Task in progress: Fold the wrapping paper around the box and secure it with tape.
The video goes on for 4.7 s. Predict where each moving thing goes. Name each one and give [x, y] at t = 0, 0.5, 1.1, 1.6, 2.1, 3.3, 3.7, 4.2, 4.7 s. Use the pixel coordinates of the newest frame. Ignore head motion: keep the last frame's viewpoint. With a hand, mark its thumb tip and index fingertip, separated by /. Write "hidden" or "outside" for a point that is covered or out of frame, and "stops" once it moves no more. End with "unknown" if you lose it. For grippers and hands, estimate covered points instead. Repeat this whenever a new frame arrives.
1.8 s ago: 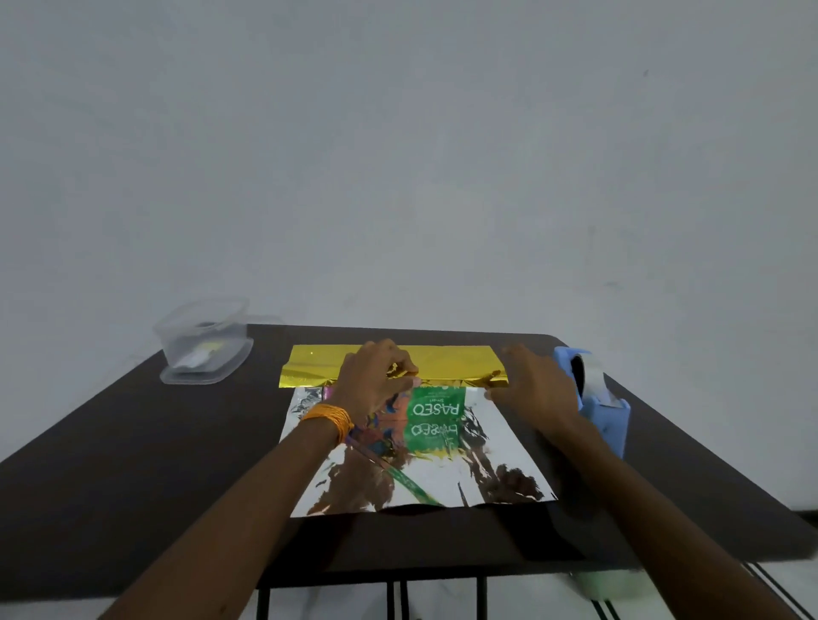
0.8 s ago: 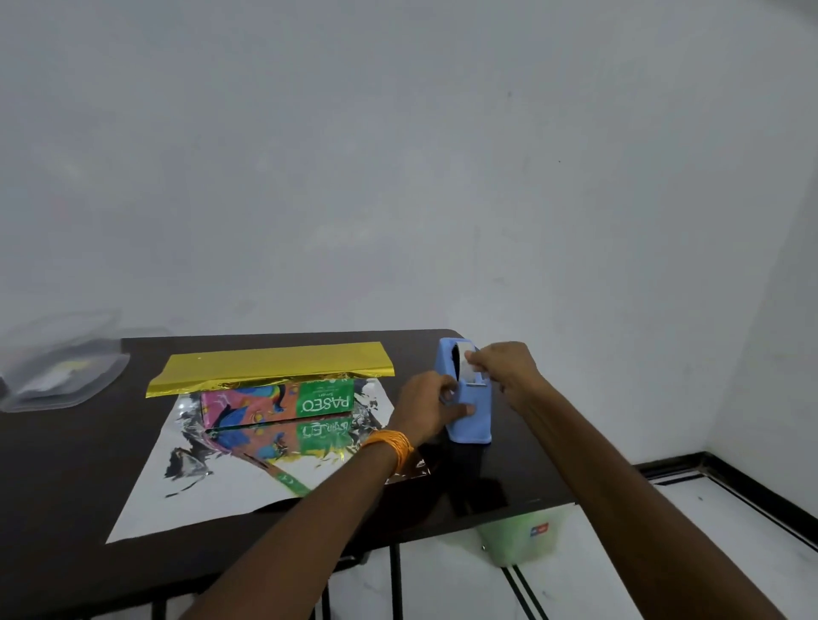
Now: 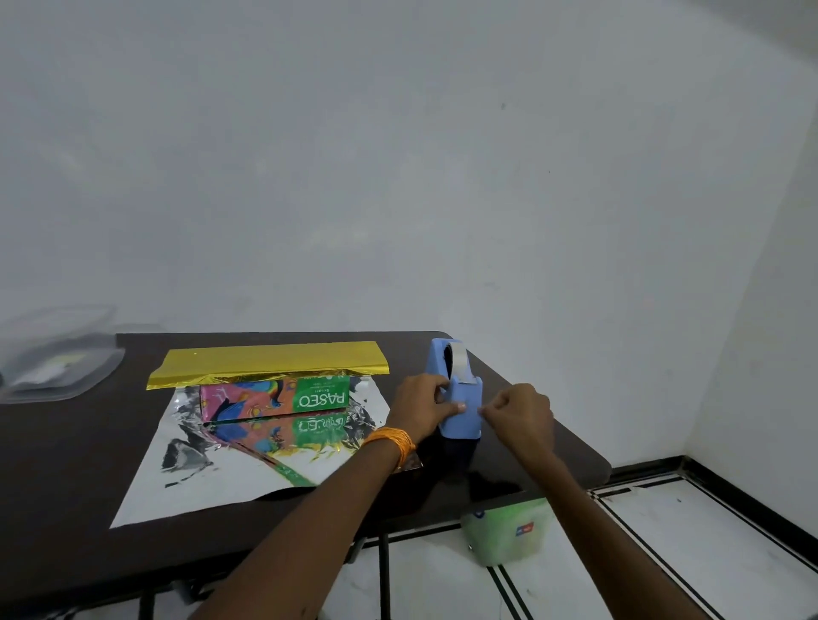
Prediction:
gold foil wrapping paper: [270, 368] [270, 368] [285, 362] [281, 364] [292, 365] [252, 361] [289, 353] [244, 358] [266, 387]
piece of clear tape: [481, 409] [345, 384] [222, 385] hidden hidden hidden hidden hidden hidden
left hand: [465, 401]/[448, 391] [262, 360]/[267, 348] [215, 387]/[217, 368] [213, 386]/[215, 367] [211, 386]/[214, 367] [218, 396]/[212, 348] [263, 330]/[253, 332] [241, 322]/[196, 355] [223, 316]/[228, 376]
right hand: [485, 410]/[496, 425] [345, 383]/[350, 391] [217, 390]/[208, 346] [211, 389]/[204, 344] [216, 380]/[237, 336] [248, 372]/[259, 346] [270, 375]/[276, 365] [259, 341]/[278, 352] [240, 381]/[272, 349]

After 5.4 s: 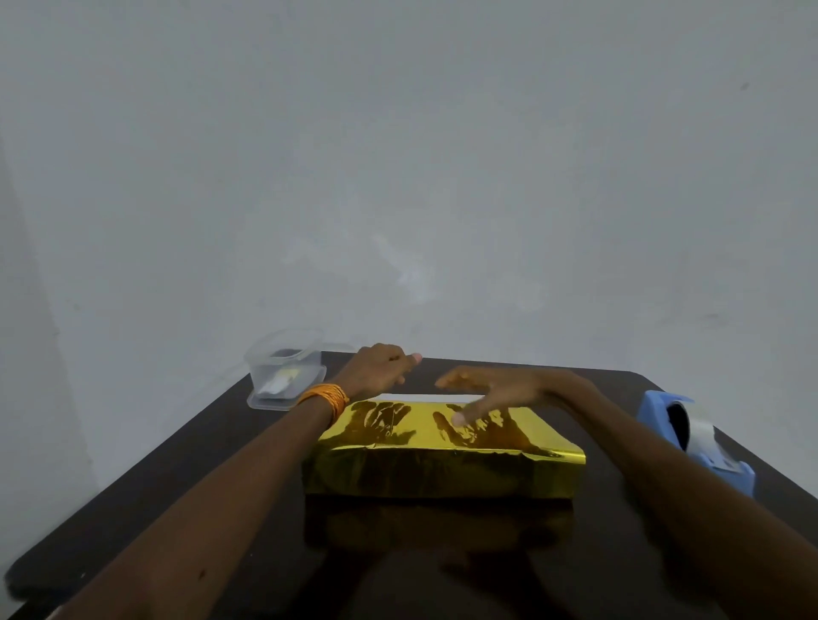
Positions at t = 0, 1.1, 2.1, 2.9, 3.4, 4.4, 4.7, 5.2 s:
piece of clear tape: hidden hidden hidden hidden hidden hidden [711, 438] [720, 467]
left hand: [417, 353]/[407, 373] [371, 365]/[375, 352] [313, 408]/[336, 417] [447, 453]/[445, 414] [429, 434]/[392, 439] [715, 494]/[677, 481] [718, 494]/[682, 472] [722, 496]/[683, 473]
right hand: [450, 414]/[437, 382] [482, 365]/[482, 361] [539, 446]/[526, 443] [471, 451]/[474, 426] [473, 453]/[477, 426] [705, 456]/[720, 465] [709, 424]/[715, 437] [717, 469]/[731, 495]

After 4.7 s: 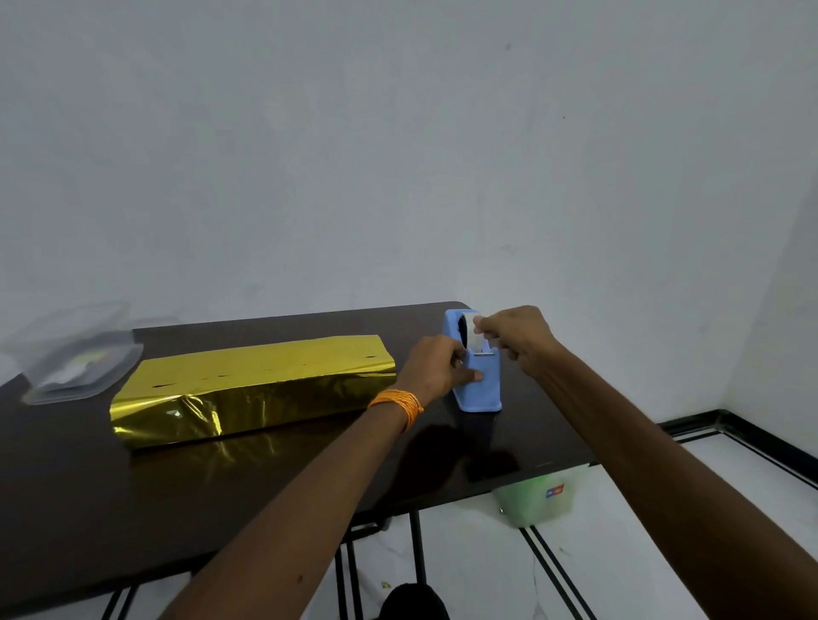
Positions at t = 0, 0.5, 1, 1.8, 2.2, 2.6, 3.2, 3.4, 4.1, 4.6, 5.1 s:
gold foil wrapping paper: [254, 387] [254, 387] [254, 387] [278, 382] [277, 384] [275, 385] [278, 387] [275, 386] [270, 383] [267, 382] [252, 387]
piece of clear tape: [478, 335] [480, 354] [486, 378] [277, 344] [264, 352] [267, 366] [274, 377] hidden hidden hidden hidden
left hand: [481, 374]/[461, 365] [482, 374]/[462, 365] [480, 376]/[463, 356] [248, 356]/[248, 352] [242, 369]/[245, 357] [241, 372]/[247, 359] [240, 370]/[246, 359] [239, 371]/[245, 358] [240, 371]/[245, 360] [242, 371]/[245, 361] [418, 356]/[412, 347]
right hand: [475, 324]/[482, 333] [479, 356]/[486, 372] [490, 378]/[501, 401] [280, 352]/[271, 314] [257, 353]/[246, 318] [259, 365]/[241, 332] [263, 373]/[269, 331] [288, 365]/[294, 338] [288, 344]/[311, 319] [329, 347]/[347, 323] [491, 334]/[504, 354]

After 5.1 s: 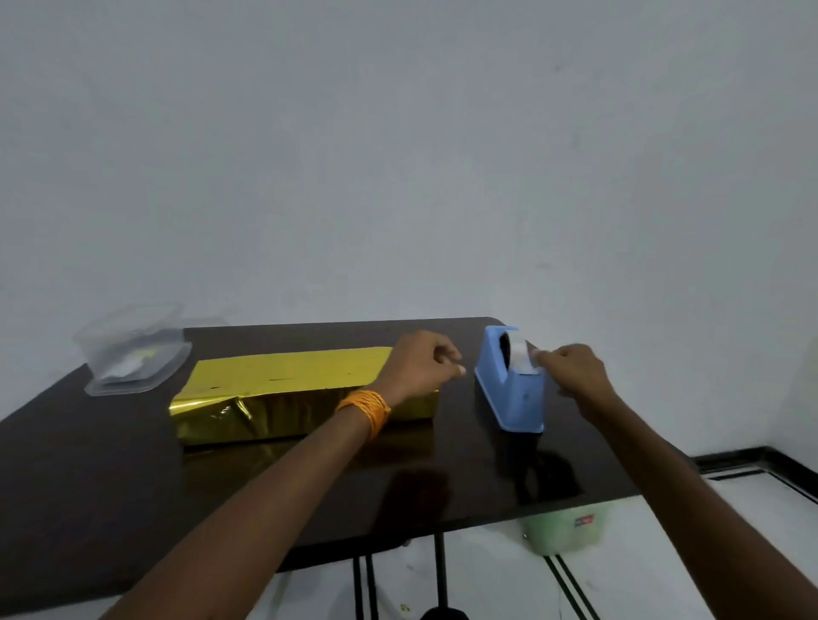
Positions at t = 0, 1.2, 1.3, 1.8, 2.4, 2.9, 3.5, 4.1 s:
gold foil wrapping paper: [304, 392] [304, 392] [304, 392] [304, 392] [325, 394] stops
piece of clear tape: hidden [528, 382] [534, 389] [473, 356] [378, 351] [369, 372] hidden hidden
left hand: [462, 372]/[456, 363] [528, 393]/[508, 376] [529, 393]/[507, 373] [401, 343]/[409, 341] [348, 366]/[347, 365] [349, 368]/[347, 365] [356, 362]/[346, 371] [359, 374]/[344, 374]
right hand: [535, 354]/[549, 375] [532, 387]/[537, 405] [540, 391]/[546, 407] [469, 357]/[469, 329] [375, 351]/[366, 317] [363, 368]/[348, 336] [385, 356]/[393, 327] [383, 362]/[399, 348]

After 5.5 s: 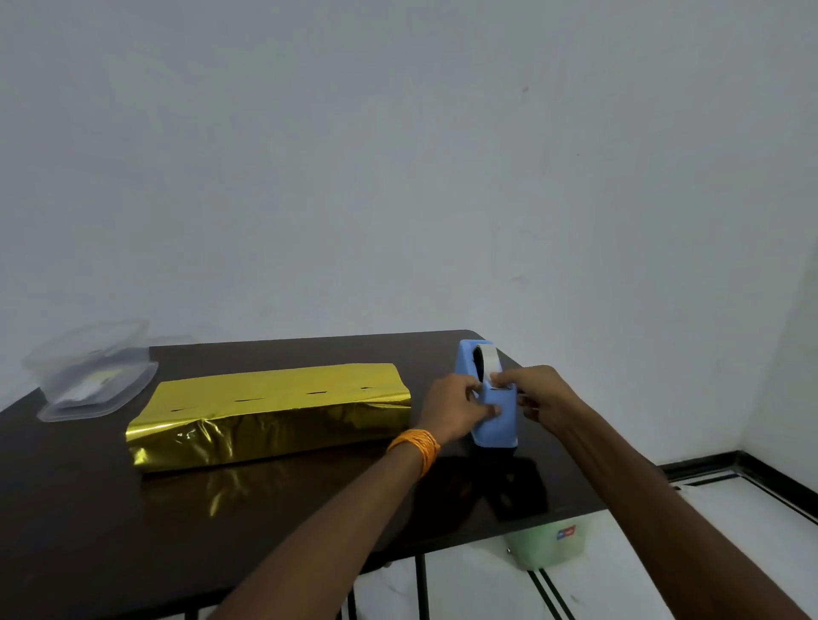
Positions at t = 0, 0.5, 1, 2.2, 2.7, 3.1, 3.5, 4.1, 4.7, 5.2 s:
gold foil wrapping paper: [270, 414] [270, 414] [270, 414] [290, 413] [297, 414] [292, 412] [295, 413] [305, 414] [301, 413] [286, 409]
piece of clear tape: hidden [499, 370] [499, 389] [259, 391] [227, 386] [222, 403] [230, 409] hidden hidden hidden
left hand: [502, 407]/[483, 396] [505, 407]/[483, 389] [506, 406]/[483, 388] [217, 382]/[197, 379] [212, 401]/[209, 396] [212, 402]/[209, 396] [213, 402]/[211, 394] [205, 387]/[211, 395] [222, 401]/[208, 395] [236, 358]/[230, 350]
right hand: [491, 385]/[501, 391] [498, 363]/[500, 374] [501, 391]/[500, 403] [263, 384]/[255, 351] [219, 383]/[213, 349] [217, 397]/[207, 364] [222, 403]/[209, 365] [226, 401]/[233, 370] [252, 402]/[242, 372] [277, 412]/[280, 408]

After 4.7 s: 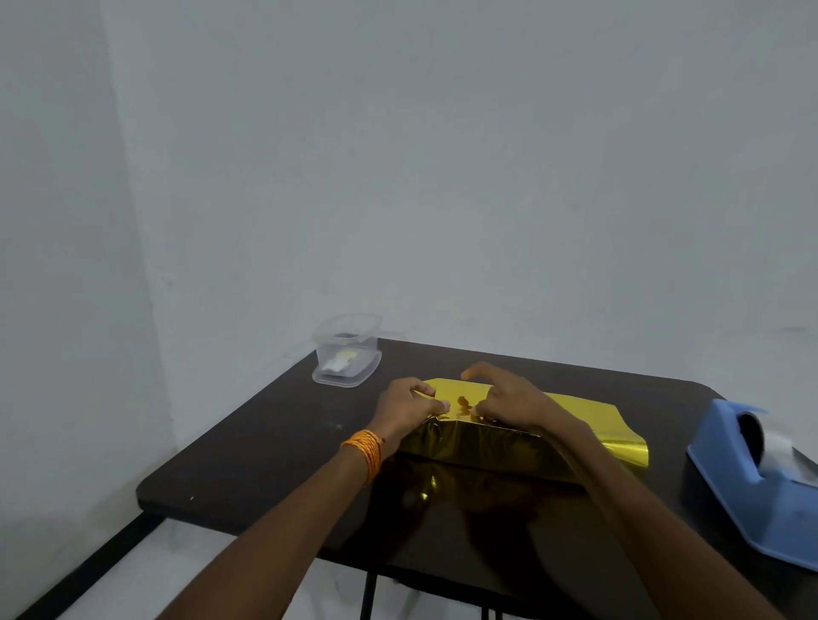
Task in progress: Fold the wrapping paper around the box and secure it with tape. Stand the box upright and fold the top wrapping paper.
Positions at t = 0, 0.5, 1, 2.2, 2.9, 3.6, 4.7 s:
gold foil wrapping paper: [511, 432] [502, 426] [493, 426] [520, 424] [514, 368] [545, 380] [526, 383]
colorful Paseo tissue box: hidden hidden [484, 487] [516, 388] hidden hidden hidden
left hand: [448, 402]/[435, 393] [467, 366]/[461, 357] [464, 376]/[459, 408] [444, 317]/[466, 360] [502, 359]/[475, 335] [552, 399]/[531, 347] [529, 353]/[501, 308]
right hand: [473, 410]/[465, 380] [503, 428]/[506, 425] [548, 419]/[532, 402] [543, 432]/[550, 374] [554, 325]/[563, 327] [541, 345]/[613, 304] [583, 316]/[555, 312]

